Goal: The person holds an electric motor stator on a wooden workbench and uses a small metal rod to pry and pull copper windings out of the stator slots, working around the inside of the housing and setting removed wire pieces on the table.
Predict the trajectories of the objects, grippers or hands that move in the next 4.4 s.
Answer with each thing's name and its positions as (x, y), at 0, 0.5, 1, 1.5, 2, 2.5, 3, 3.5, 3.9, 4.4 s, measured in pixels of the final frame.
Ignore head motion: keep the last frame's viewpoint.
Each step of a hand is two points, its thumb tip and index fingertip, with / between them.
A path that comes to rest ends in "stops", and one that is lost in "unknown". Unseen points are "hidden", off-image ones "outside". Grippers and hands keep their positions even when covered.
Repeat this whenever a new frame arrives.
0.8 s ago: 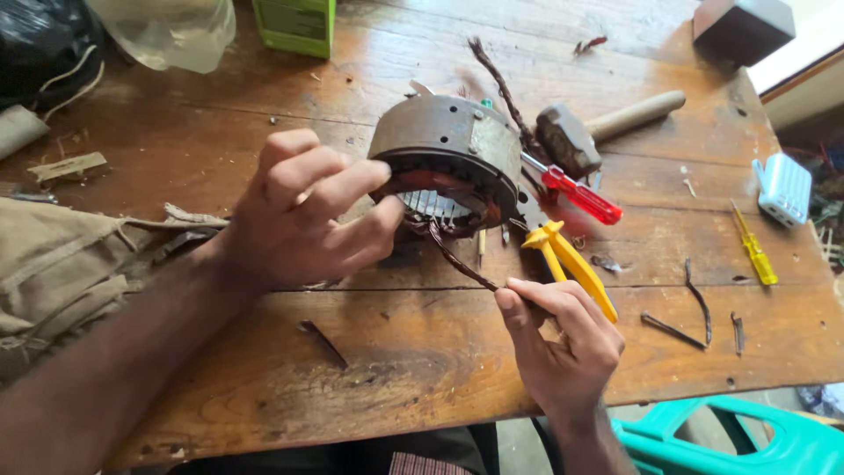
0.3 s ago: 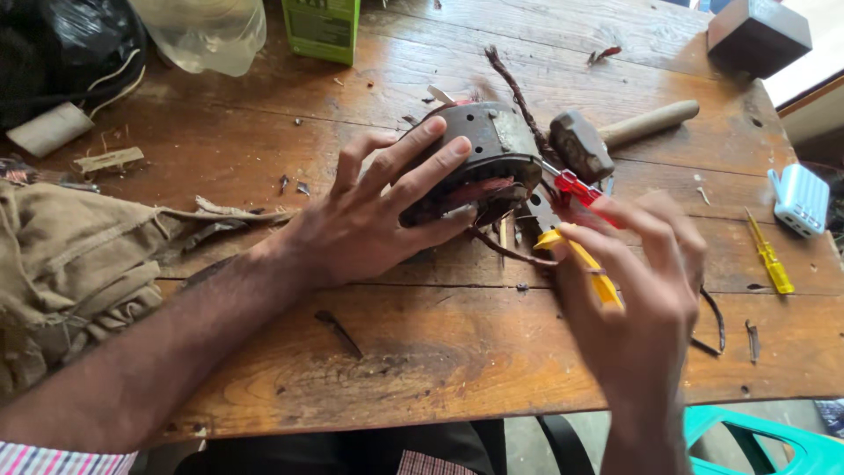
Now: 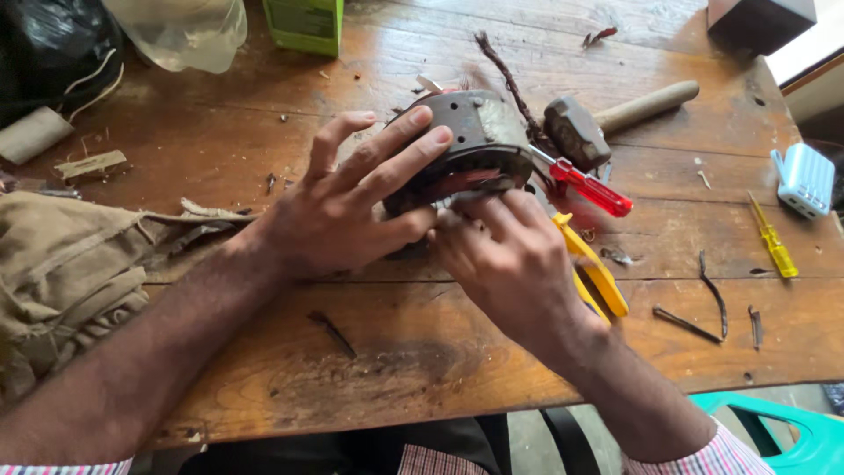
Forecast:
twisted copper winding bundle: (480, 245) (451, 242) (431, 224) (432, 222) (433, 229) (426, 228) (456, 243) (475, 267) (474, 280) (481, 282)
left hand: (421, 212)/(413, 212) (406, 209)/(396, 194) (395, 216)/(391, 203) (392, 213)/(391, 203) (397, 215)/(393, 205) (397, 214)/(396, 205) (396, 214)/(396, 205) (421, 234)/(412, 225) (448, 243)/(441, 229) (448, 240)/(443, 232)
right hand: (444, 244)/(443, 228) (434, 237)/(439, 204) (433, 236)/(440, 225) (429, 235)/(435, 219) (428, 238)/(434, 219) (420, 247)/(432, 234) (447, 286)/(456, 270) (507, 280)/(513, 271) (505, 286)/(504, 263) (518, 293)/(509, 276)

